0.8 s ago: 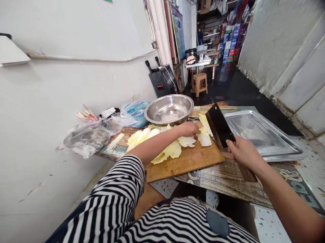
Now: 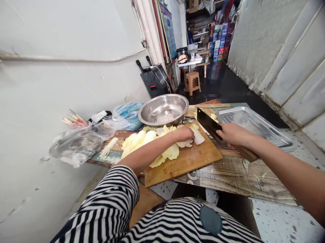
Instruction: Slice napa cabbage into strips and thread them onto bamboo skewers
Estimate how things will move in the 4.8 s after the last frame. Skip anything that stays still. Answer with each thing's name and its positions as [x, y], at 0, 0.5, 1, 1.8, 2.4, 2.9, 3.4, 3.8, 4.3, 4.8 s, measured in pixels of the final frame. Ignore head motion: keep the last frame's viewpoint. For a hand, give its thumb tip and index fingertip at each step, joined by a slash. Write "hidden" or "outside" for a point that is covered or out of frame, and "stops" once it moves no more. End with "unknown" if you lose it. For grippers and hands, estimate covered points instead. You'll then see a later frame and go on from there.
cleaver with dark blade and wooden handle: [211, 127] [204, 133] [212, 129] [220, 128] [216, 131] [211, 131] [206, 130] [205, 131] [205, 133] [211, 128]
narrow napa cabbage leaf: [198, 136] [198, 136] [198, 136] [197, 136] [200, 135] [200, 135] [200, 136] [200, 138] [201, 142] [186, 122]
left hand: [191, 139]/[191, 140] [192, 138]/[191, 139] [192, 139]/[191, 140] [195, 126]/[195, 128] [193, 121]/[191, 122] unknown
right hand: [218, 132]/[219, 138] [212, 138]/[214, 145] [219, 132]/[220, 137] [228, 137]/[231, 143] [226, 138]/[228, 144] unknown

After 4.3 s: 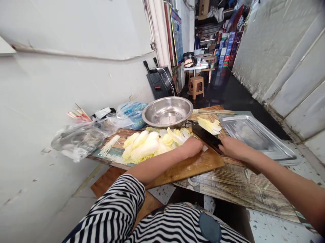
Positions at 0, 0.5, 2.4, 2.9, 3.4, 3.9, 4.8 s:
cleaver with dark blade and wooden handle: [209, 138] [215, 134] [216, 138] [220, 139] [217, 136] [208, 138] [207, 138]
narrow napa cabbage leaf: [204, 146] [192, 125] hidden hidden hidden hidden hidden
yellow-tipped napa cabbage leaf: hidden hidden hidden [196, 131] [204, 142] [198, 139] [199, 141]
left hand: [199, 147]/[198, 149] [188, 125]/[187, 127] unknown
right hand: [219, 143]/[220, 146] [223, 144]/[226, 152] [223, 152]/[227, 159] [227, 152]/[230, 159] [227, 147]/[227, 152] [218, 145]/[219, 148] [218, 143]/[218, 149]

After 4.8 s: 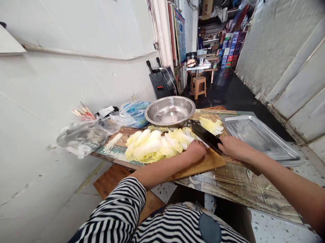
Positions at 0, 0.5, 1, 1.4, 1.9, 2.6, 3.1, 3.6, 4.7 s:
cleaver with dark blade and wooden handle: [209, 138] [210, 139] [212, 135] [213, 136] [225, 136] [220, 134] [210, 139] [210, 139] [213, 137]
yellow-tipped napa cabbage leaf: [201, 141] [194, 136] [184, 136] [176, 135] hidden hidden hidden hidden hidden
slim pale napa cabbage leaf: hidden hidden hidden [173, 151] [208, 132] [206, 137] [202, 140] [202, 141] hidden
right hand: [220, 143]/[220, 149] [220, 144]/[223, 149] [222, 143]/[224, 148] [222, 146]/[224, 152] [230, 148]/[230, 156] [229, 144]/[231, 149] [220, 144]/[220, 148] [220, 144]/[222, 149] [222, 146]/[224, 152]

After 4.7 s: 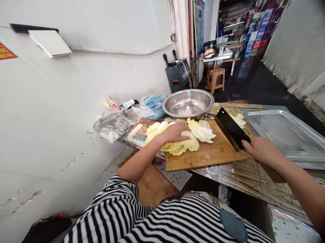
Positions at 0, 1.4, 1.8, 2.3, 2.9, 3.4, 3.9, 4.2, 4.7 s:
cleaver with dark blade and wooden handle: [233, 131] [237, 128] [241, 129] [235, 133] [230, 134] [231, 136] [236, 129] [237, 129] [241, 129]
broad napa cabbage leaf: [188, 142] [224, 142] [221, 134] [220, 133] [219, 135] [219, 136] [193, 120] [194, 123] [196, 130]
oval pale napa cabbage leaf: hidden [188, 133] [188, 133] [188, 133] [188, 133] [188, 133] [188, 133] [188, 133] [212, 106]
left hand: [189, 137]/[192, 131] [222, 135]/[222, 132] [213, 128]/[212, 114] [220, 144]/[218, 145] [221, 145]/[220, 146] [220, 143]/[218, 144] [199, 127]/[199, 127] [208, 144]/[208, 140] [205, 98]/[206, 101]
right hand: [243, 141]/[245, 147] [245, 142]/[244, 148] [250, 142]/[248, 149] [246, 142]/[244, 149] [243, 141]/[242, 148] [243, 142]/[244, 150] [246, 137]/[247, 140] [248, 139]/[249, 143] [251, 139]/[248, 146]

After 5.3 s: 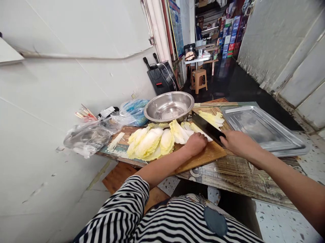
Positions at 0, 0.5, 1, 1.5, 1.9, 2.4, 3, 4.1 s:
cleaver with dark blade and wooden handle: [210, 130] [209, 132] [205, 129] [212, 125] [212, 127] [212, 126] [213, 126] [228, 127]
oval pale napa cabbage leaf: [201, 132] [201, 133] [200, 135] [178, 131] [178, 133] [178, 133] hidden hidden
wide white-stemmed napa cabbage leaf: hidden hidden hidden hidden [165, 141] [154, 140] [181, 146] [185, 150]
left hand: [204, 141]/[203, 142] [204, 142]/[203, 143] [204, 141]/[203, 142] [176, 135]/[184, 134] [176, 149]/[167, 140] [152, 124]/[155, 119] [174, 142]/[175, 134] [201, 132]/[204, 132]
right hand: [221, 136]/[223, 139] [219, 136]/[223, 140] [215, 133]/[217, 138] [221, 132]/[221, 139] [220, 135]/[223, 140] [221, 135]/[223, 140] [222, 136]/[222, 142] [236, 140]/[236, 146]

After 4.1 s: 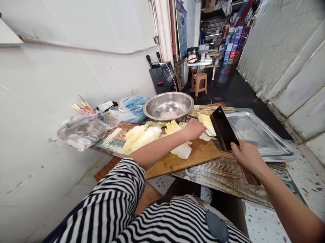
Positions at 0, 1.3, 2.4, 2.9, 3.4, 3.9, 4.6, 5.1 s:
cleaver with dark blade and wooden handle: [224, 130] [203, 131] [236, 119] [210, 132] [208, 133] [204, 132] [204, 131] [209, 124]
wide white-stemmed napa cabbage leaf: [182, 149] [182, 149] [194, 132] [201, 136] [202, 137] [202, 138] [203, 139] [178, 132]
right hand: [231, 142]/[230, 148] [213, 136]/[215, 139] [243, 133]/[246, 141] [222, 139]/[224, 142] [219, 138]/[221, 140] [213, 138]/[216, 142] [214, 136]/[216, 139] [218, 131]/[221, 137]

